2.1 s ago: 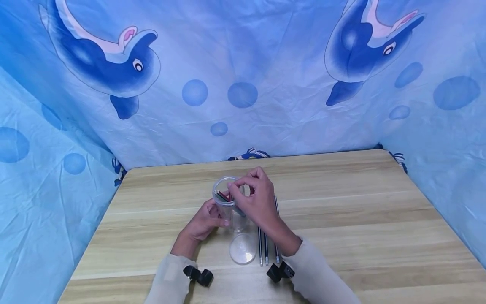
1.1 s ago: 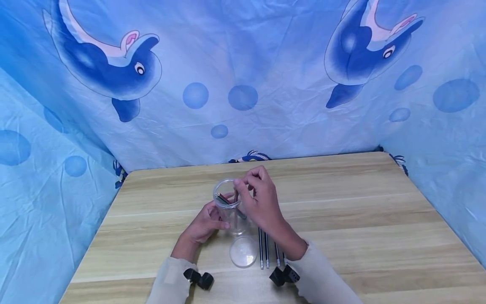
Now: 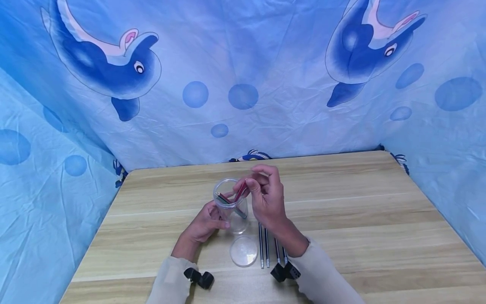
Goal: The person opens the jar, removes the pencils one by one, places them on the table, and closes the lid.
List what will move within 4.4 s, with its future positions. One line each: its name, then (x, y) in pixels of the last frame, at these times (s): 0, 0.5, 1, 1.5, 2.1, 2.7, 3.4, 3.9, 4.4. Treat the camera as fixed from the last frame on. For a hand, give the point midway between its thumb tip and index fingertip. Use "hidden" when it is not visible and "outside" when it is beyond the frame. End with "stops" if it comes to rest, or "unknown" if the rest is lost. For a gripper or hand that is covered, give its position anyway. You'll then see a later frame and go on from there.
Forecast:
red striped pencil: (239, 193) (236, 192) (237, 190) (247, 184) (257, 180) (266, 175) (273, 176) (271, 186) (279, 188)
right hand: (245, 176) (241, 181) (241, 174) (263, 164) (275, 158) (291, 152) (296, 146) (284, 150) (283, 149)

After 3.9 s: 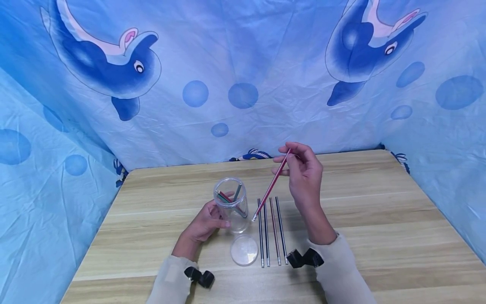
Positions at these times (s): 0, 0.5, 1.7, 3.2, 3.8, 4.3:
red striped pencil: (271, 185) (279, 186) (291, 222) (289, 228) stops
right hand: (283, 149) (283, 148) (283, 191) (279, 199) stops

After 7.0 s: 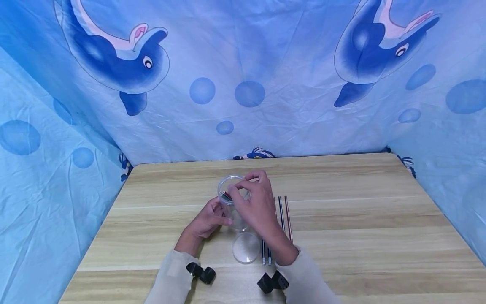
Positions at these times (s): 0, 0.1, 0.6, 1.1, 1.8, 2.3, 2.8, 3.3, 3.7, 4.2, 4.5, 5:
green striped pencil: hidden hidden hidden (236, 200) (241, 195) (242, 194) (243, 189) (252, 178) (258, 174) (270, 168) (281, 167) (288, 168)
right hand: (225, 189) (225, 189) (226, 189) (230, 186) (239, 175) (242, 173) (251, 168) (270, 159) (274, 158) (291, 154) (305, 152) (315, 150)

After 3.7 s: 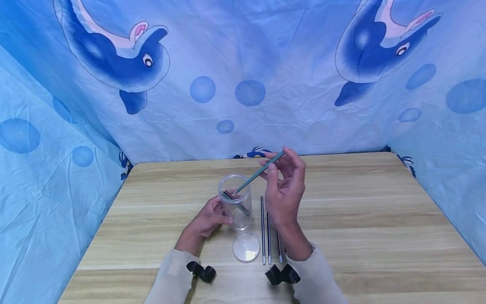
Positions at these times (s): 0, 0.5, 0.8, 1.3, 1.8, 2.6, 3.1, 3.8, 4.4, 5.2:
green striped pencil: (258, 173) (271, 167) (281, 166) (289, 167) (283, 171) (286, 199) (293, 216) (297, 223) (298, 226) (298, 228)
right hand: (274, 157) (292, 153) (306, 151) (316, 149) (307, 146) (285, 165) (282, 184) (287, 194) (288, 199) (290, 201)

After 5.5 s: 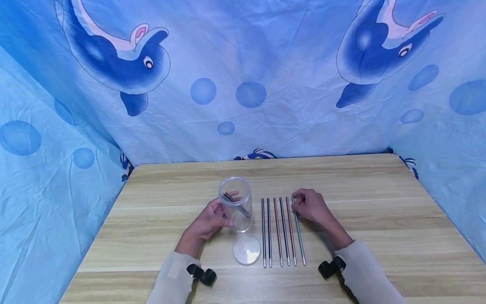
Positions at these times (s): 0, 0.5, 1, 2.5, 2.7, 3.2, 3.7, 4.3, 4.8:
green striped pencil: (299, 231) (299, 231) (299, 232) (289, 229) stops
red striped pencil: (233, 200) (233, 200) (233, 200) (233, 200) (233, 200) (233, 200) (226, 198) stops
right hand: (291, 202) (291, 202) (291, 202) (227, 191) (224, 194) (219, 197) stops

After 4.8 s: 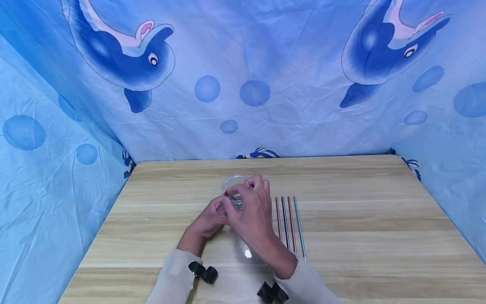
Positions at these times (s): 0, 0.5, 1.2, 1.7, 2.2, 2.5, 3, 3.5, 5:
red striped pencil: (228, 195) (229, 191) (243, 186) (255, 179) (264, 175) (275, 170) (294, 166) (311, 176) (308, 224)
right hand: (219, 197) (223, 193) (241, 174) (262, 160) (273, 157) (294, 157) (322, 155) (340, 161) (301, 196)

